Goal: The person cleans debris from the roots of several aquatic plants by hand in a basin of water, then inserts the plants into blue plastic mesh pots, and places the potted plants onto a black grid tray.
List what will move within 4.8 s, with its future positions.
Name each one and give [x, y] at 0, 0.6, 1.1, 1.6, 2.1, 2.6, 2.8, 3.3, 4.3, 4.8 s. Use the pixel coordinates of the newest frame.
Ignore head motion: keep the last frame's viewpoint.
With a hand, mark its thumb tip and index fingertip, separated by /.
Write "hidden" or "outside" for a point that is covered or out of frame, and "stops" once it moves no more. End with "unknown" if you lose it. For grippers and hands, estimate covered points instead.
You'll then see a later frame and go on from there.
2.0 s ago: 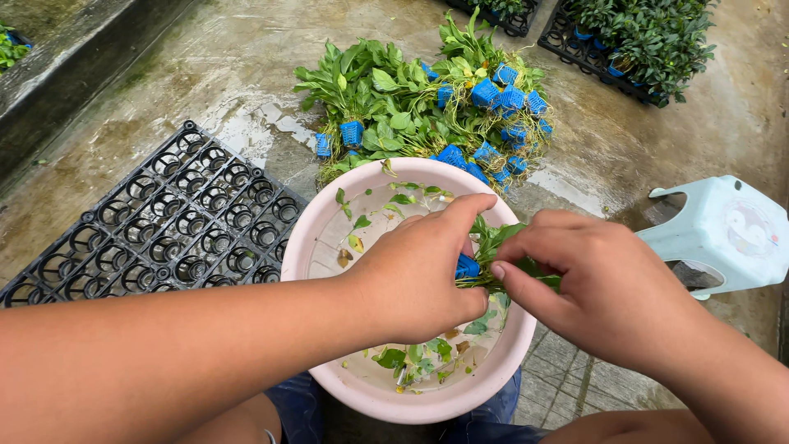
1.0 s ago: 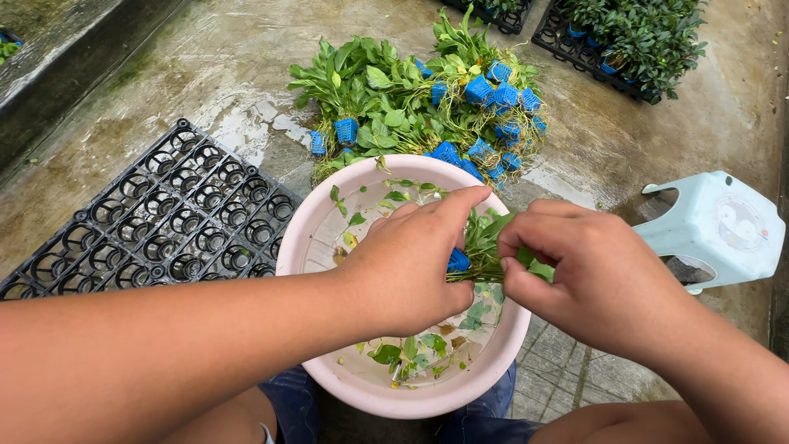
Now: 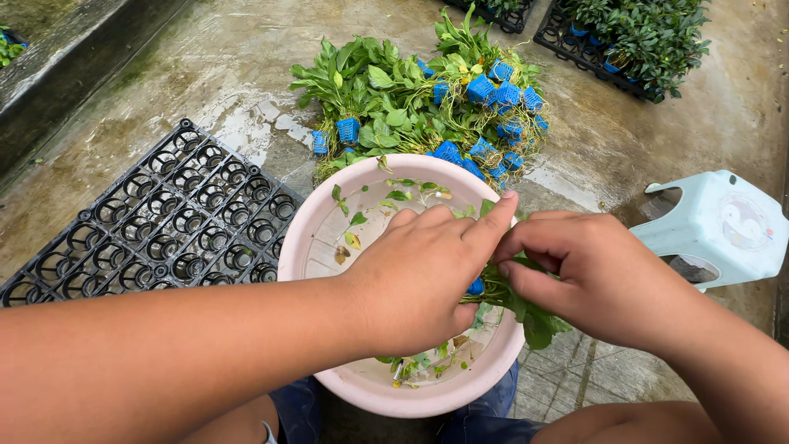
leafy aquatic plant in blue mesh pot: [503, 291] [493, 286] [488, 270] [502, 298] [495, 289] [517, 328] [520, 331] [521, 326] [488, 320] [484, 303]
left hand: [470, 311]/[507, 196] [466, 302]/[509, 186] [462, 303]/[485, 190] [468, 306]/[505, 193] [461, 316]/[492, 199] [473, 338]/[527, 214] [478, 345]/[531, 223] [480, 338]/[532, 221] [460, 314]/[458, 287] [452, 301]/[449, 280]
right hand: [502, 271]/[497, 273] [495, 282]/[503, 295] [497, 288]/[498, 286] [484, 273]/[490, 284] [498, 243]/[503, 254] [488, 281]/[469, 263] [504, 267]/[478, 274] [504, 260]/[470, 258] [487, 290]/[505, 300] [479, 286]/[496, 290]

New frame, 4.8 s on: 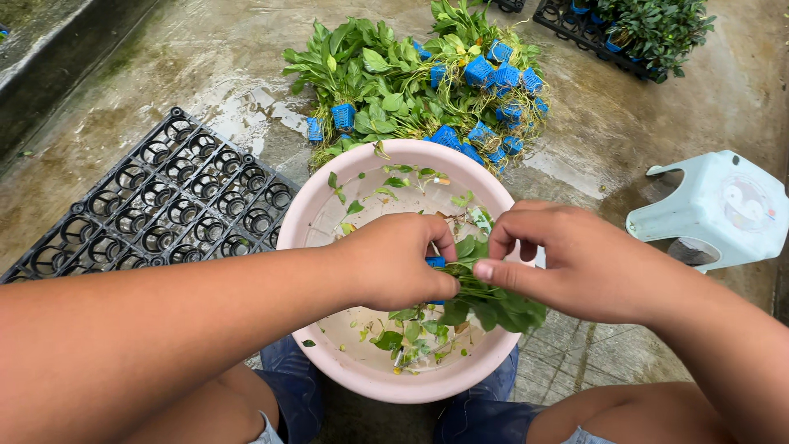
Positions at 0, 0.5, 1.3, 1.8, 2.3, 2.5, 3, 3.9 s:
leafy aquatic plant in blue mesh pot: [481, 289] [472, 254] [438, 175] [421, 165] [379, 128] [367, 115] [445, 162] [41, 357]
left hand: [449, 287]/[445, 266] [449, 265]/[444, 249] [448, 249]/[438, 225] [452, 194]/[439, 201] [419, 173]/[413, 171] [406, 161]/[395, 155] [450, 214]/[446, 196] [0, 371]/[11, 336]
right hand: [476, 271]/[493, 275] [489, 257]/[511, 287] [481, 231]/[451, 225] [473, 228]/[478, 212] [467, 256]/[471, 257] [464, 294]/[447, 243] [441, 253]/[443, 222] outside/[27, 345]

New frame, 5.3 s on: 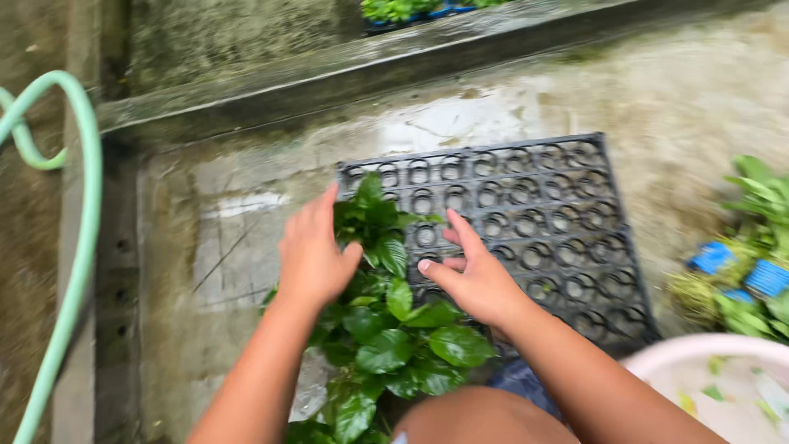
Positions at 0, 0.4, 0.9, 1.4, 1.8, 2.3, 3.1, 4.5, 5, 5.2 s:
left hand: [355, 242]/[333, 190] [614, 252]/[631, 225] outside outside outside unknown
right hand: [424, 266]/[451, 218] [594, 265]/[613, 216] outside outside outside outside outside outside outside outside

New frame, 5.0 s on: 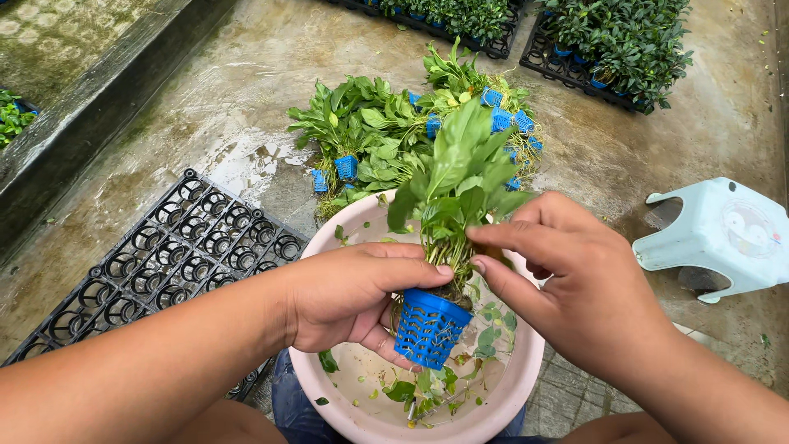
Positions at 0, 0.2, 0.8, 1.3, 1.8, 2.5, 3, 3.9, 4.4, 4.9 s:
leafy aquatic plant in blue mesh pot: [454, 234] [452, 232] [466, 230] [415, 208] [427, 222] [431, 210] [401, 200] [438, 218] [442, 214] [428, 209]
left hand: [448, 275]/[451, 277] [447, 281]/[449, 282] [460, 273]/[453, 280] [424, 247]/[429, 250] [433, 253]/[439, 261] [443, 252]/[443, 257] [414, 236]/[419, 242] [440, 271]/[440, 261] [450, 271]/[441, 263] [442, 256]/[439, 251]
right hand: [475, 265]/[467, 236] [470, 272]/[463, 256] [476, 270]/[477, 279] [462, 334]/[444, 307] [485, 272]/[473, 271] [467, 252]/[468, 260] [477, 322]/[477, 325] [462, 282]/[468, 294] [461, 276]/[465, 281] [469, 268]/[475, 259]

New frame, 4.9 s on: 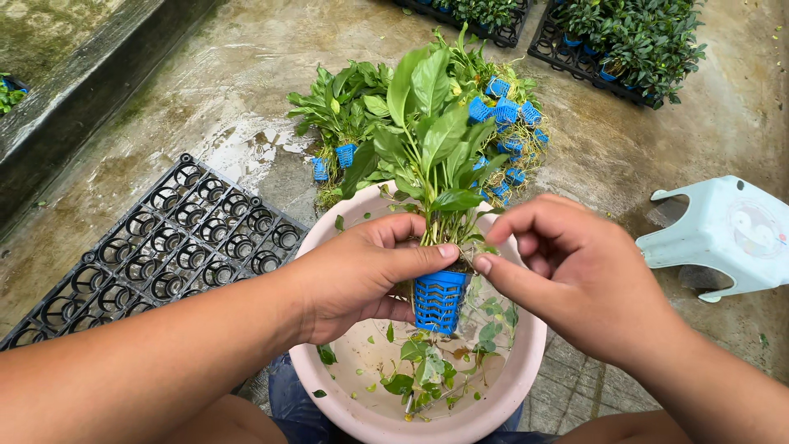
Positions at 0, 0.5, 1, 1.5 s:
leafy aquatic plant in blue mesh pot: [439, 200] [441, 201] [447, 194] [454, 194]
left hand: [453, 249]/[448, 244] [450, 248]/[445, 247] [455, 248]/[440, 249] [447, 247]/[465, 220]
right hand: [479, 263]/[486, 254] [491, 257]/[494, 259] [481, 269]/[476, 271] [458, 284]/[451, 265]

